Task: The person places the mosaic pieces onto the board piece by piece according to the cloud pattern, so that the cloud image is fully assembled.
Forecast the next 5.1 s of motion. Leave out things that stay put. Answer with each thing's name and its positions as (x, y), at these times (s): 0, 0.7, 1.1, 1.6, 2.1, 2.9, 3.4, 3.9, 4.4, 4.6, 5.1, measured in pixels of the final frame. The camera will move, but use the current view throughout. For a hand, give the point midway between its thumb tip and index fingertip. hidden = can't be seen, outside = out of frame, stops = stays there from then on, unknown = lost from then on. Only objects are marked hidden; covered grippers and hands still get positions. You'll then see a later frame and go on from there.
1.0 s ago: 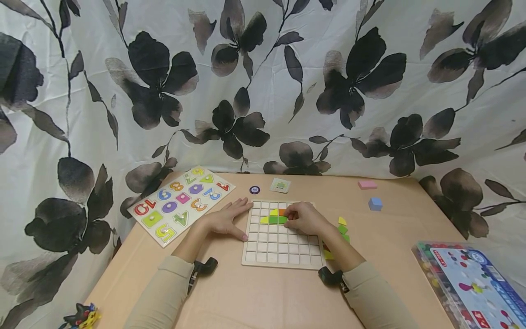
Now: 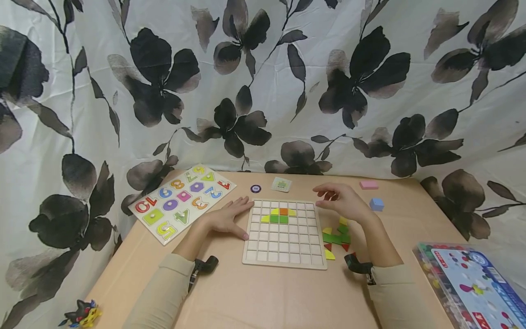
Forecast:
green square tile: (344, 229) (344, 229) (344, 229) (342, 229) (343, 229) (345, 230) (338, 219) (322, 207) (306, 205) (300, 208) (295, 216)
right hand: (314, 198) (337, 207) (342, 223) (341, 230) (342, 230) (344, 230) (339, 218) (323, 205) (305, 206) (298, 209) (292, 217)

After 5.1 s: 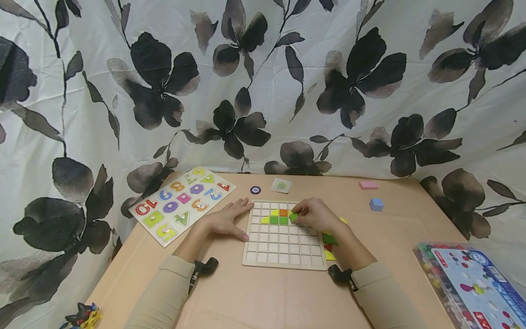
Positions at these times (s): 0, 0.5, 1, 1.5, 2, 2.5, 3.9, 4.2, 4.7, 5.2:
yellow quarter-circle tile: (344, 220) (344, 220) (344, 220) (344, 220) (344, 220) (344, 220) (341, 220) (339, 217) (333, 212) (320, 210)
right hand: (292, 218) (291, 222) (291, 223) (293, 215) (306, 203) (328, 203) (339, 222) (337, 221) (331, 213) (318, 210)

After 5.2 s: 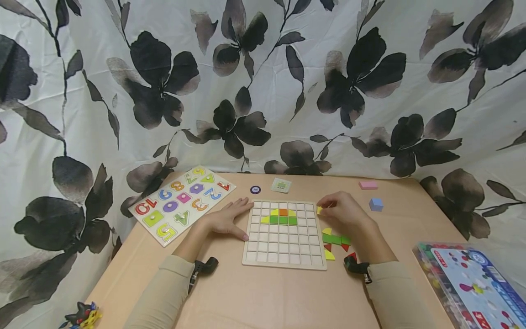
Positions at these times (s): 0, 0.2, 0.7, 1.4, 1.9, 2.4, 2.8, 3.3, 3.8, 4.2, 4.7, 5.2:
yellow quarter-circle tile: (320, 210) (314, 209) (304, 213) (300, 219) stops
yellow quarter-circle tile: (327, 231) (327, 231) (327, 231) (327, 231) (327, 231) (327, 231) (327, 231) (327, 231) (326, 231) (326, 231) (325, 226) (320, 214)
right hand: (318, 210) (314, 208) (302, 213) (298, 220) (299, 222) (299, 222) (308, 215) (323, 218) (325, 232) (325, 233) (324, 227) (319, 216)

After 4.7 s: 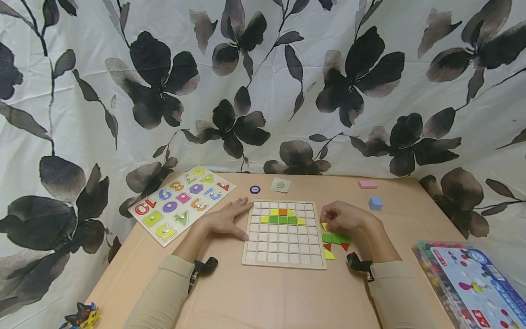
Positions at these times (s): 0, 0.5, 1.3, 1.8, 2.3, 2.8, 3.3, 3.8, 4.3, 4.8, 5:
yellow quarter-circle tile: (325, 226) (319, 214) (300, 210) (282, 213) (267, 218) (265, 224) stops
right hand: (324, 227) (319, 215) (297, 211) (281, 213) (267, 222) (264, 228) (263, 229) (264, 230) (274, 217) (307, 212) (316, 211)

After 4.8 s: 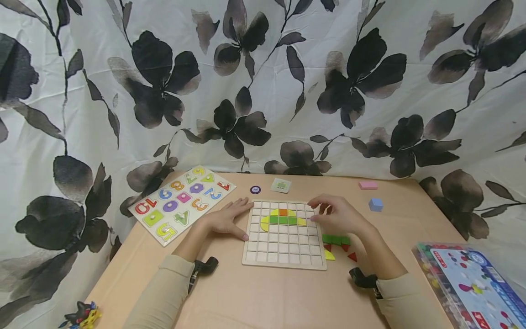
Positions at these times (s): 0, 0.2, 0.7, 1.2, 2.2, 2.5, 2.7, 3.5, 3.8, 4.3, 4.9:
green square tile: (326, 239) (326, 239) (326, 239) (325, 238) (324, 232) (324, 226) (320, 223) (295, 212) (283, 213) (275, 221) (274, 227)
right hand: (308, 213) (317, 212) (325, 231) (325, 240) (322, 233) (321, 224) (318, 219) (295, 212) (283, 214) (274, 225) (274, 230)

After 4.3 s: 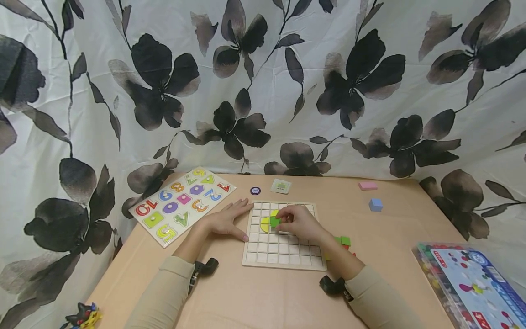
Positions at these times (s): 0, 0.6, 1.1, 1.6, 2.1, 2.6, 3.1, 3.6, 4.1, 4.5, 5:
green square tile: (338, 239) (338, 239) (338, 239) (338, 239) (338, 239) (338, 239) (338, 239) (338, 239) (335, 240) (335, 239) (331, 231)
right hand: (273, 226) (274, 231) (273, 232) (273, 227) (288, 219) (308, 215) (323, 228) (332, 239) (333, 242) (332, 241) (329, 233)

